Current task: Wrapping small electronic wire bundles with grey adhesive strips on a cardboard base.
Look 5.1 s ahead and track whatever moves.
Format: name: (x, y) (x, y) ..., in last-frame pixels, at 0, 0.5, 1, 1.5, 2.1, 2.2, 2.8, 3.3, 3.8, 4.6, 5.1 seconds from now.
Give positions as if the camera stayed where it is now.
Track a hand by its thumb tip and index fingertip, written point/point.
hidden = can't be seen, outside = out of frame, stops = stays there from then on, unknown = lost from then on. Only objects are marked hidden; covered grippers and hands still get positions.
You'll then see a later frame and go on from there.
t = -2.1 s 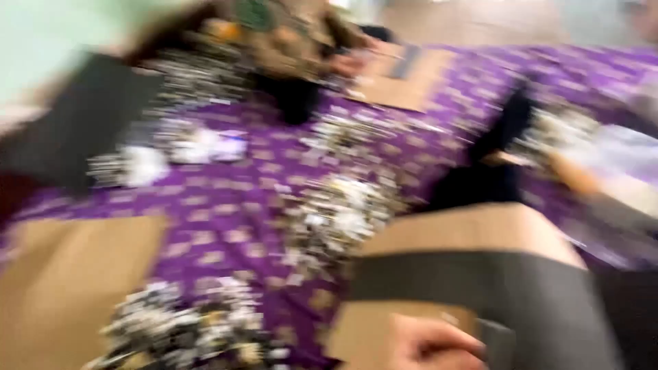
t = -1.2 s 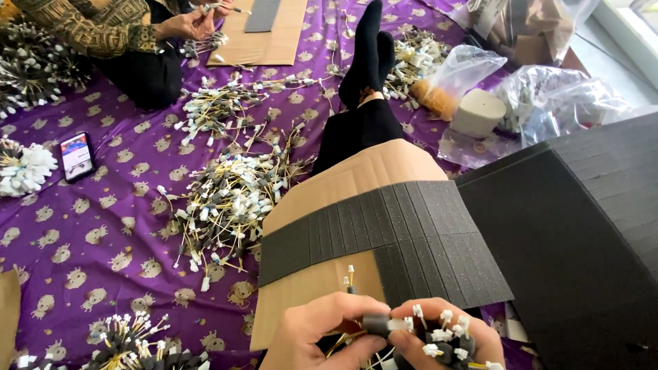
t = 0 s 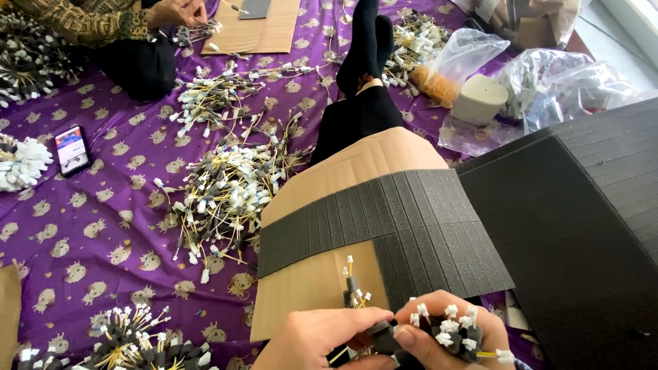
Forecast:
bunch of foam-wrapped wires with white connectors: (454, 331) (452, 328) (456, 317) (465, 315) (533, 319) (534, 319) (469, 342) (488, 301) (485, 301) (497, 313) (486, 318)
grey adhesive foam strip: (383, 337) (385, 335) (388, 319) hidden hidden hidden hidden hidden hidden hidden hidden
grey adhesive foam strip: hidden hidden hidden hidden hidden hidden (387, 263) (378, 257) (369, 252) (410, 278) (400, 317)
yellow wire with white connectors: (339, 355) (351, 341) (362, 328) hidden hidden hidden hidden hidden hidden hidden hidden
yellow wire with white connectors: hidden hidden hidden hidden hidden hidden (373, 272) (424, 235) (415, 239) (425, 223) (407, 237)
left hand: (384, 367)/(386, 323) (382, 362)/(383, 313) (347, 346)/(350, 322) (326, 348)/(325, 348) (378, 362)/(356, 353) (365, 362)/(352, 358) (396, 322)/(393, 321) (394, 314)/(401, 287) (342, 257)/(355, 231) (429, 353)/(440, 331) (372, 281)/(368, 262)
right hand: (401, 336)/(404, 326) (400, 329)/(403, 323) (412, 310)/(414, 317) (419, 305)/(406, 293) (483, 305)/(479, 311) (486, 311)/(479, 311) (433, 350)/(419, 322) (463, 273)/(448, 275) (459, 274)/(450, 278) (468, 296)/(446, 274) (449, 310)/(430, 293)

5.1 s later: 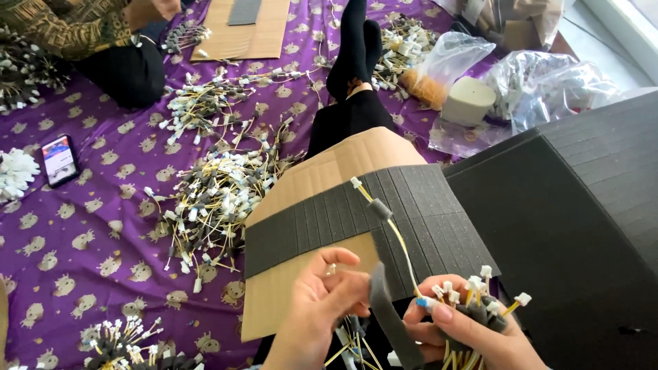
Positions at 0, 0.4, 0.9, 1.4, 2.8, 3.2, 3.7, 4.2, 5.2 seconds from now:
bunch of foam-wrapped wires with white connectors: (474, 313) (467, 311) (455, 313) (472, 309) (457, 319) (456, 337) (455, 331) (465, 333) (466, 331)
grey adhesive foam strip: (389, 313) (385, 311) (367, 321) (360, 321) (391, 323) (389, 291) (386, 289) (387, 311) (395, 329)
yellow wire with white connectors: (396, 236) (395, 229) (345, 284) (374, 271) (357, 260) (349, 287) (359, 311) (364, 319) (369, 345)
left hand: (361, 279)/(358, 262) (354, 286)/(359, 276) (368, 303)/(378, 296) (371, 314)/(376, 308) (385, 330)/(389, 314) (379, 314)/(361, 306) (377, 308)/(381, 306) (396, 353)/(399, 312) (390, 369)/(404, 319)
right hand: (437, 306)/(419, 291) (438, 302)/(420, 287) (415, 324)/(407, 304) (430, 307)/(432, 301) (419, 327)/(411, 309) (407, 342)/(407, 324) (409, 335)/(407, 319) (417, 325)/(416, 317) (422, 350)/(420, 324)

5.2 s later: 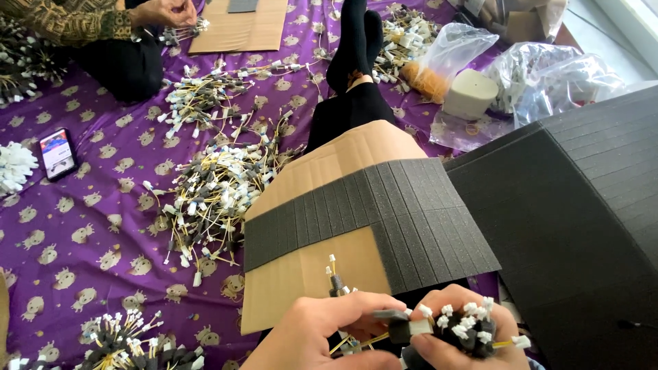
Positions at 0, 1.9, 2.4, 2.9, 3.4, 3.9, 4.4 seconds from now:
bunch of foam-wrapped wires with white connectors: (468, 327) hidden hidden (480, 278) (451, 287) (522, 301) (478, 322)
grey adhesive foam strip: (396, 325) hidden hidden (402, 285) hidden hidden hidden
yellow wire with white connectors: (370, 340) hidden hidden (356, 285) hidden hidden hidden

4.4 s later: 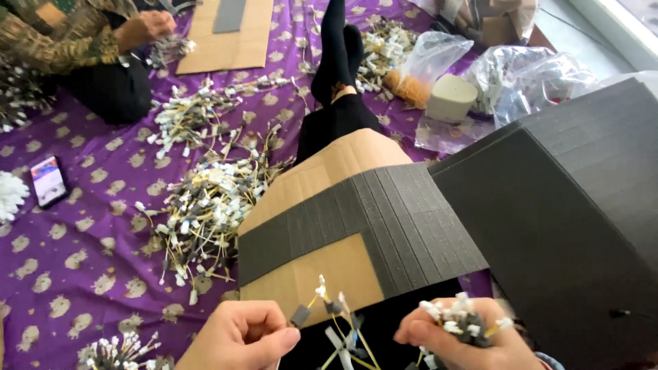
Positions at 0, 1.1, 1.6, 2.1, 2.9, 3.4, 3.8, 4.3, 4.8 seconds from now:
bunch of foam-wrapped wires with white connectors: (463, 324) (491, 312) (456, 303) (447, 307) (452, 311) (450, 303) stops
grey adhesive foam strip: (377, 265) hidden (361, 246) (383, 307) (340, 312) (370, 303) (386, 302) (387, 304) (392, 298)
yellow wire with white connectors: (293, 327) (419, 251) (394, 231) (391, 230) (392, 247) (352, 291) (363, 291) (362, 292) (368, 278)
left hand: (299, 337)/(285, 351) (386, 306)/(391, 269) (341, 246)/(349, 231) (376, 301)/(376, 297) (325, 290)/(334, 294) (367, 321)/(353, 321) (386, 317)/(377, 320) (386, 315)/(379, 320) (393, 313)/(383, 310)
right hand: (419, 334)/(411, 345) (478, 320)/(466, 300) (429, 263)/(422, 257) (429, 278)/(412, 266) (412, 316)/(402, 290) (421, 314)/(410, 301) (416, 304)/(411, 297) (415, 305)/(413, 297) (408, 312)/(416, 308)

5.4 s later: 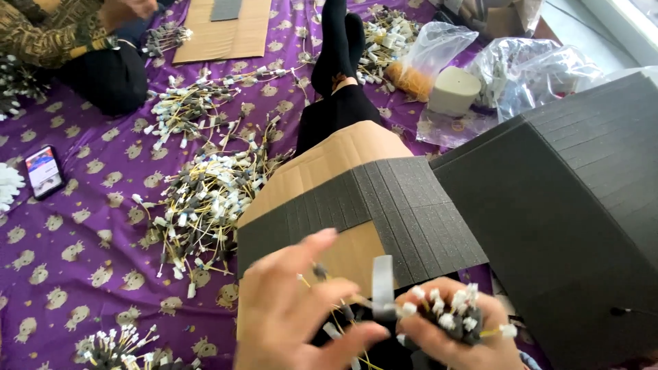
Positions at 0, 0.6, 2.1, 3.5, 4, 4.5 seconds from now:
bunch of foam-wrapped wires with white connectors: (452, 313) (448, 312) (452, 319) (449, 314) (487, 305) (452, 319)
grey adhesive foam strip: (382, 288) (378, 286) (384, 326) hidden hidden hidden
yellow wire with white connectors: (355, 298) (343, 307) (355, 336) hidden hidden hidden
left hand: (377, 315)/(350, 296) (371, 302)/(375, 299) (382, 355)/(388, 321) (364, 334)/(367, 314) (340, 325)/(336, 326) (335, 310)/(340, 303)
right hand: (409, 327)/(406, 308) (405, 325)/(403, 311) (408, 339)/(409, 318) (410, 320)/(400, 312) (445, 310)/(438, 289) (416, 343)/(419, 334)

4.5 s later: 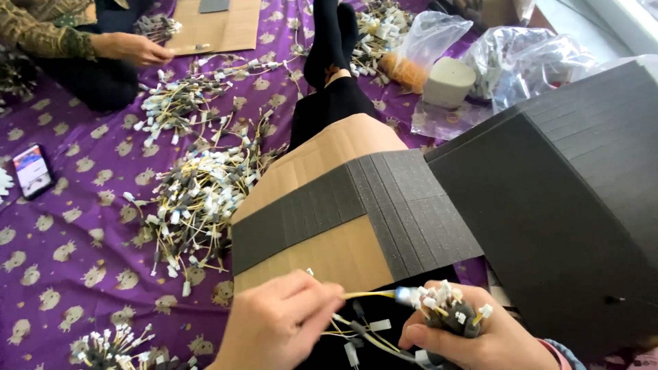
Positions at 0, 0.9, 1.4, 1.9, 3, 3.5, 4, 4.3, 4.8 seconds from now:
bunch of foam-wrapped wires with white connectors: (450, 311) (482, 296) (476, 296) (462, 295) (617, 349) (609, 354) (636, 344) outside (519, 322)
grey adhesive foam strip: (386, 248) hidden hidden (341, 215) (360, 277) (365, 280) (366, 284) (372, 281) (422, 297)
yellow wire with white connectors: (365, 295) (425, 211) (414, 216) (396, 218) (644, 269) (635, 274) outside (589, 279) (461, 239)
stack of large dark grey foam sheets: (553, 195) (553, 195) (553, 195) (553, 195) (583, 182) (577, 187) (590, 179) (592, 186) (592, 186)
left hand: (332, 305)/(337, 297) (399, 282)/(401, 258) (398, 281)/(395, 245) (310, 231)/(313, 222) (317, 283)/(311, 267) (322, 282)/(318, 268) (324, 286)/(318, 272) (329, 283)/(325, 273) (380, 337)/(382, 335)
right hand: (414, 336)/(416, 327) (469, 244)/(453, 244) (463, 245)/(446, 246) (447, 246)/(429, 241) outside/(637, 303) outside/(635, 314) outside outside/(633, 319) (519, 292)/(478, 285)

